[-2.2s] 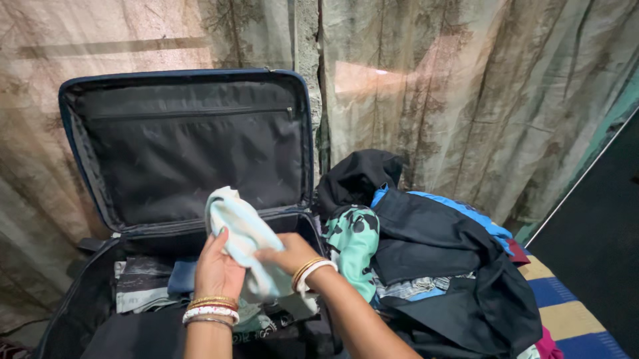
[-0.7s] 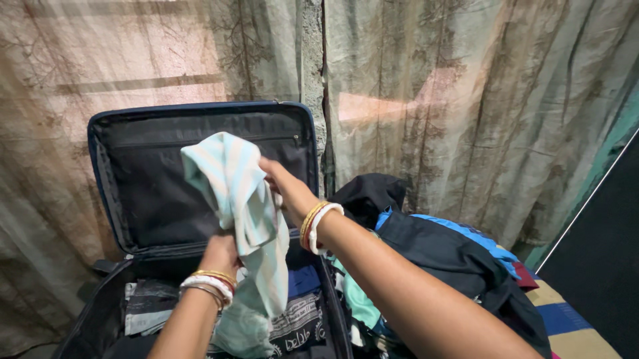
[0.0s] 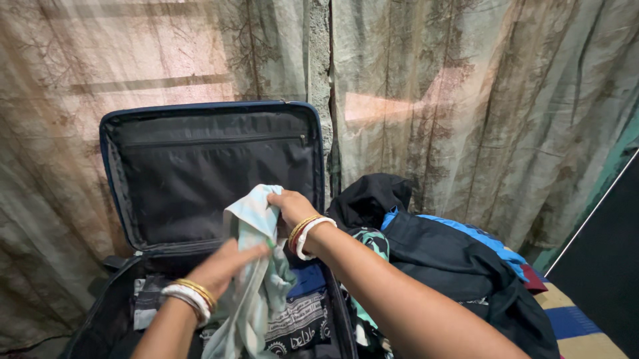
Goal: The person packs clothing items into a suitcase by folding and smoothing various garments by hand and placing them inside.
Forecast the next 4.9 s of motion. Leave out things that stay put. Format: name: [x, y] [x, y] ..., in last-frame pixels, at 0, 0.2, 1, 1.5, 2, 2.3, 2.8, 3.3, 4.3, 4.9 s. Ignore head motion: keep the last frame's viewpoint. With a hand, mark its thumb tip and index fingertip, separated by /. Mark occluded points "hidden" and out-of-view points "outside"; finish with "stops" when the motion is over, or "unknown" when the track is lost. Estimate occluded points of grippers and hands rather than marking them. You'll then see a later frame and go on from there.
light blue and cream striped pants: [254, 274] [255, 271] [265, 258] [269, 266] [270, 270] [276, 263] [271, 236] [269, 235] [250, 190] [246, 245]
left hand: [264, 247]/[270, 242] [255, 245]/[261, 244] [262, 255]/[266, 252] [231, 234]/[245, 250] [269, 244]/[269, 222] [275, 230]/[274, 205] [225, 184]/[240, 177] [210, 190]/[218, 162] [164, 92]/[178, 61] [168, 207]/[187, 203]
right hand: [268, 197]/[259, 197] [265, 201]/[259, 195] [271, 199]/[272, 204] [280, 220]/[283, 225] [274, 197]/[276, 201] [268, 221]/[295, 177] [303, 161]/[298, 144] [307, 172]/[324, 176] [277, 108]/[263, 76] [327, 197]/[332, 192]

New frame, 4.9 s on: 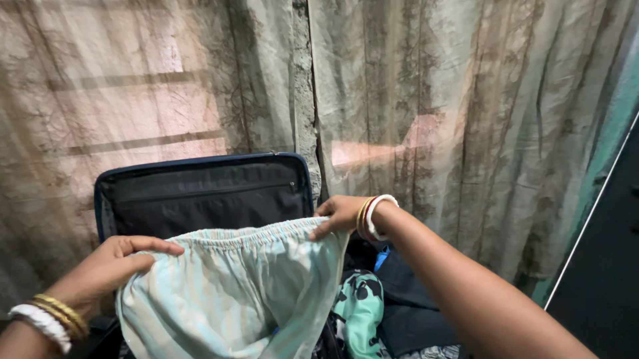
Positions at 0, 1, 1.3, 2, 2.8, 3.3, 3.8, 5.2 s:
light blue and cream striped pants: [236, 294] [252, 280] [258, 276] [281, 254] [253, 271] [240, 250] [227, 244] [242, 251]
left hand: [159, 261]/[178, 255] [238, 219]/[248, 200] [236, 211]/[219, 181] [235, 266]/[244, 255] [197, 204]/[227, 197] [158, 165]/[192, 154] [100, 182]/[133, 166] [152, 193]/[157, 180]
right hand: [312, 240]/[317, 234] [254, 218]/[253, 181] [247, 198]/[257, 192] [294, 147]/[301, 149] [294, 209]/[301, 219] [295, 240]/[283, 270] [292, 187]/[272, 197] [295, 163]/[292, 161]

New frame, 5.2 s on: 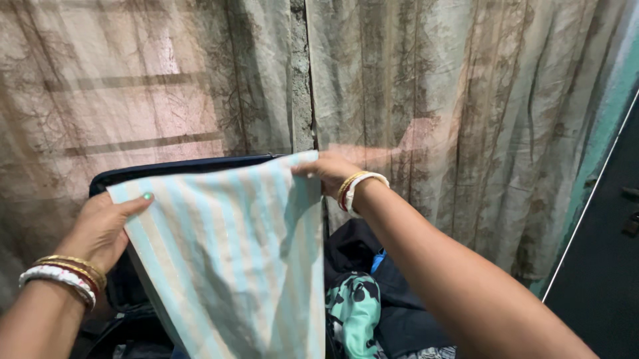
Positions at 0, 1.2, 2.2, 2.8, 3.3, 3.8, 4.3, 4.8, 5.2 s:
light blue and cream striped pants: [240, 254] [243, 258] [243, 263] [232, 246] [239, 239] [247, 262] [257, 280] [246, 264] [256, 246]
left hand: [151, 195]/[156, 183] [141, 210]/[145, 198] [151, 209]/[152, 200] [140, 188]/[139, 179] [136, 188]/[125, 154] [147, 225]/[148, 223] [145, 268]/[187, 259] [198, 209]/[205, 186] [229, 193]/[236, 172]
right hand: [294, 167]/[291, 165] [302, 176]/[301, 174] [309, 174]/[308, 170] [295, 162]/[293, 162] [304, 143]/[303, 140] [306, 198]/[305, 172] [317, 215]/[304, 209] [269, 187]/[275, 172] [248, 161]/[237, 160]

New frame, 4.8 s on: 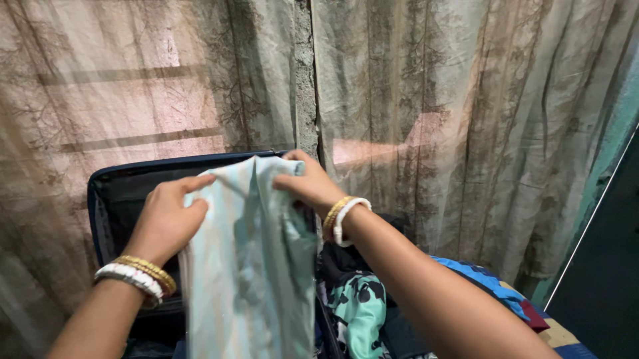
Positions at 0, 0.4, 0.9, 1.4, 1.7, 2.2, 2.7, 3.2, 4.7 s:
light blue and cream striped pants: [250, 259] [260, 241] [245, 269] [266, 305] [279, 340] [282, 344] [280, 350] [281, 320] [227, 311]
left hand: [202, 204]/[209, 180] [233, 187]/[240, 166] [204, 200]/[212, 177] [245, 289]/[249, 277] [247, 291]/[255, 287] [256, 300]/[254, 281] [260, 306]/[260, 292] [258, 282]/[249, 261] [215, 314]/[243, 292]
right hand: [273, 182]/[279, 166] [252, 155]/[241, 153] [252, 222]/[248, 220] [286, 242]/[285, 254] [296, 274]/[289, 280] [307, 283]/[298, 264] [285, 310]/[286, 288] [277, 270]/[279, 280] [234, 279]/[221, 283]

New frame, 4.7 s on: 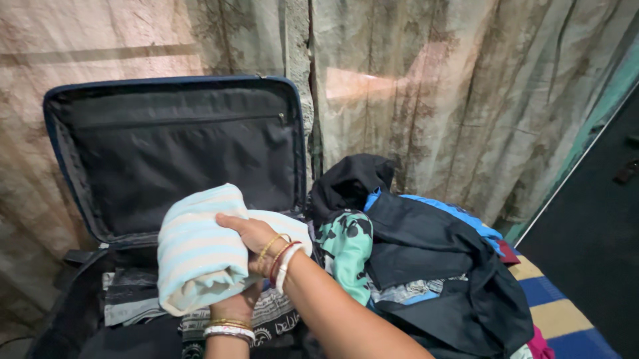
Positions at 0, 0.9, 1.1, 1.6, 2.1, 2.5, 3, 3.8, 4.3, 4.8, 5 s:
light blue and cream striped pants: [212, 249] [231, 246] [232, 245] [241, 225] [245, 221] [232, 222] [217, 233] [192, 309] outside outside outside
left hand: [199, 252]/[229, 230] [220, 234]/[189, 234] [245, 231]/[186, 227] [233, 231]/[193, 229] [210, 217]/[223, 217] [208, 225]/[220, 224] [190, 225]/[212, 219] [165, 319]/[174, 301] outside/[100, 335] outside/[128, 339] outside/[130, 339]
right hand: [217, 217]/[204, 221] [247, 203]/[223, 214] [264, 219]/[244, 220] [280, 211]/[258, 210] [279, 203]/[257, 202] [232, 225]/[227, 205] [223, 219]/[258, 186] [226, 283]/[222, 288] [161, 351]/[173, 315] outside/[135, 334] outside/[135, 332]

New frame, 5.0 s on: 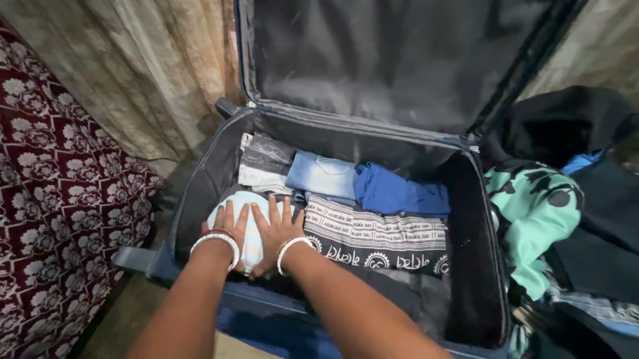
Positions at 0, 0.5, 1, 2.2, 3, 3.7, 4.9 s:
mint green and black patterned garment: [532, 219] [532, 219] [532, 219] [547, 216] [600, 251] outside outside
left hand: [238, 273]/[246, 205] [242, 244]/[248, 201] [243, 259]/[250, 209] [500, 247]/[513, 199] [548, 180]/[546, 143] outside/[620, 116] outside/[608, 61]
right hand: [255, 281]/[255, 202] [251, 271]/[258, 200] [258, 253]/[262, 212] [521, 244]/[531, 223] outside outside outside

